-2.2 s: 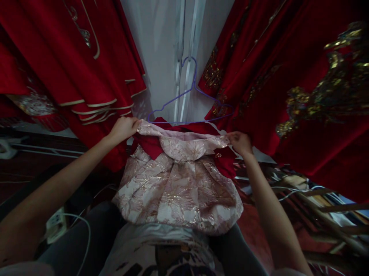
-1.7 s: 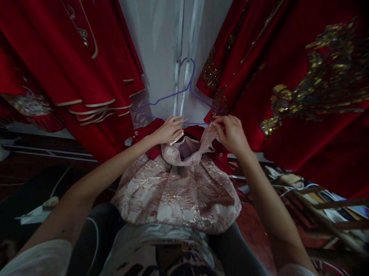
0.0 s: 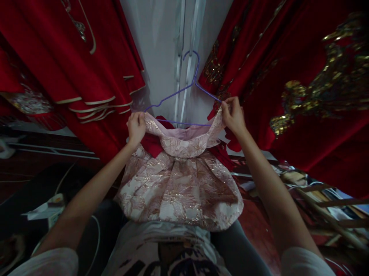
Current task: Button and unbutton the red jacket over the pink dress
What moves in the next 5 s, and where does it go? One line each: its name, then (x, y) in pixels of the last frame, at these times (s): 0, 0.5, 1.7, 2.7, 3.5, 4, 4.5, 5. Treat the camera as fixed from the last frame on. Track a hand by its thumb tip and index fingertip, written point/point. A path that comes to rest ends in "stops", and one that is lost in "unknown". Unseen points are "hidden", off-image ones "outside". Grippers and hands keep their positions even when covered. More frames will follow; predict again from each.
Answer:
pink brocade dress: (182, 181) (182, 180) (184, 180) (182, 195) stops
red jacket with beaded clasps: (152, 143) (152, 143) (152, 140) hidden (180, 117) (186, 119) (184, 127) (184, 122)
left hand: (143, 114)/(146, 116) (139, 113)/(143, 115) (146, 121)/(145, 124) unknown
right hand: (224, 103)/(223, 101) (224, 102)/(223, 100) (222, 103)/(223, 103) (203, 108)/(202, 117) (216, 103)/(217, 96) (241, 123)/(240, 118) (192, 129)/(190, 125) (193, 133)/(194, 126)

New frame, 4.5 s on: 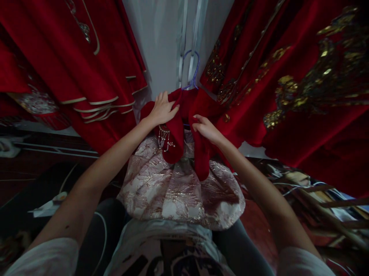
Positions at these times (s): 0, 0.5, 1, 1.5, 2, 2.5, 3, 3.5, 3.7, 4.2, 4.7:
left hand: (180, 109)/(178, 107) (186, 135)/(186, 130) (187, 133)/(186, 131) (187, 135)/(189, 132) (189, 133)/(189, 132) (187, 134)/(188, 135) (188, 130)/(192, 132) (185, 133)/(192, 130) (185, 134)/(191, 134) (165, 133)/(167, 134) (166, 132)/(169, 134)
right hand: (193, 129)/(192, 124) (195, 133)/(196, 126) (191, 133)/(193, 126) (192, 130)/(195, 128) (193, 130)/(192, 125) (191, 131)/(191, 126) (195, 147)/(194, 126) (203, 149)/(205, 141) (197, 159)/(194, 150) (181, 142)/(180, 140) (177, 137)/(174, 135)

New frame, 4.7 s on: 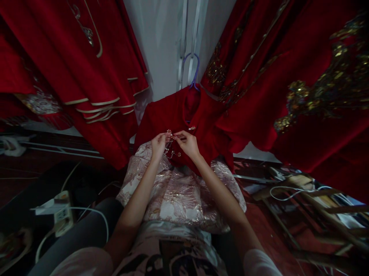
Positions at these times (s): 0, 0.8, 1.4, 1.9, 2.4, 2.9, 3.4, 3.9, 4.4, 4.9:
left hand: (166, 133)/(169, 134) (172, 138)/(171, 135) (171, 139)/(170, 136) (171, 137)/(170, 135) (171, 144)/(173, 146) (170, 153)/(169, 150) (176, 154)/(178, 152) (177, 154)/(178, 153) (176, 154)/(178, 153) (172, 156)/(175, 153)
right hand: (176, 138)/(174, 135) (175, 135)/(172, 133) (175, 137)/(171, 135) (175, 135)/(172, 133) (176, 160)/(178, 153) (187, 153)/(190, 150) (189, 151)/(191, 149) (180, 153)/(179, 152) (181, 153)/(178, 152) (190, 144)/(188, 142)

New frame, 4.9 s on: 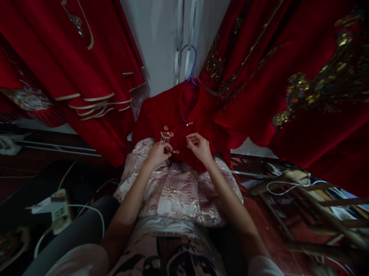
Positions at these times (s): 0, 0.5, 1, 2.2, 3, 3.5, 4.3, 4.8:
left hand: (169, 153)/(172, 150) (173, 153)/(173, 151) (173, 155)/(175, 153) (174, 150)/(173, 148) (169, 133)/(171, 132) (180, 129)/(182, 126) (191, 123)/(192, 123) (180, 123)/(177, 122)
right hand: (187, 141)/(185, 139) (179, 152)/(178, 148) (176, 155)/(176, 151) (176, 155)/(176, 152) (187, 160)/(182, 156) (192, 167)/(187, 164) (195, 162)/(189, 159) (185, 109)/(196, 106)

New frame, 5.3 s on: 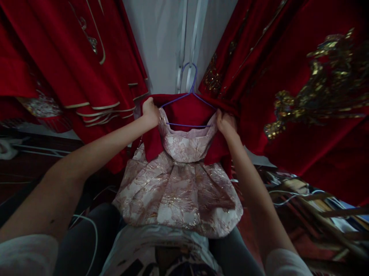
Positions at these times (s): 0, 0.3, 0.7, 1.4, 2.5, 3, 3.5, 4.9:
red jacket with beaded clasps: (186, 115) (187, 121) (149, 141) stops
left hand: (169, 109)/(166, 107) (158, 116)/(155, 116) (157, 113)/(158, 114) (170, 131)/(172, 132) (184, 138)/(184, 140) (172, 123)/(174, 125) (142, 124)/(144, 125) (143, 111)/(144, 115)
right hand: (217, 109)/(219, 117) (223, 112)/(225, 124) (227, 118)/(226, 115) (212, 138)/(210, 137) (237, 118)/(235, 119) (226, 110)/(223, 110) stops

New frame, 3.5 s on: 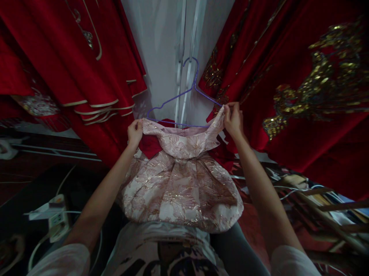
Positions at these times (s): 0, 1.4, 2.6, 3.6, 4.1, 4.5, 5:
red jacket with beaded clasps: (150, 145) (148, 139) (174, 123) (185, 119) (186, 130) stops
left hand: (141, 121)/(144, 122) (143, 108)/(143, 113) (174, 108)/(173, 111) (176, 112)/(176, 112) (180, 114)/(179, 112) (188, 133)/(187, 127) (187, 135)/(181, 130)
right hand: (227, 106)/(225, 106) (225, 108)/(223, 108) (201, 103)/(200, 117) (224, 125)/(230, 122) (191, 126)/(194, 124) (191, 132)/(194, 128) (192, 133)/(192, 128)

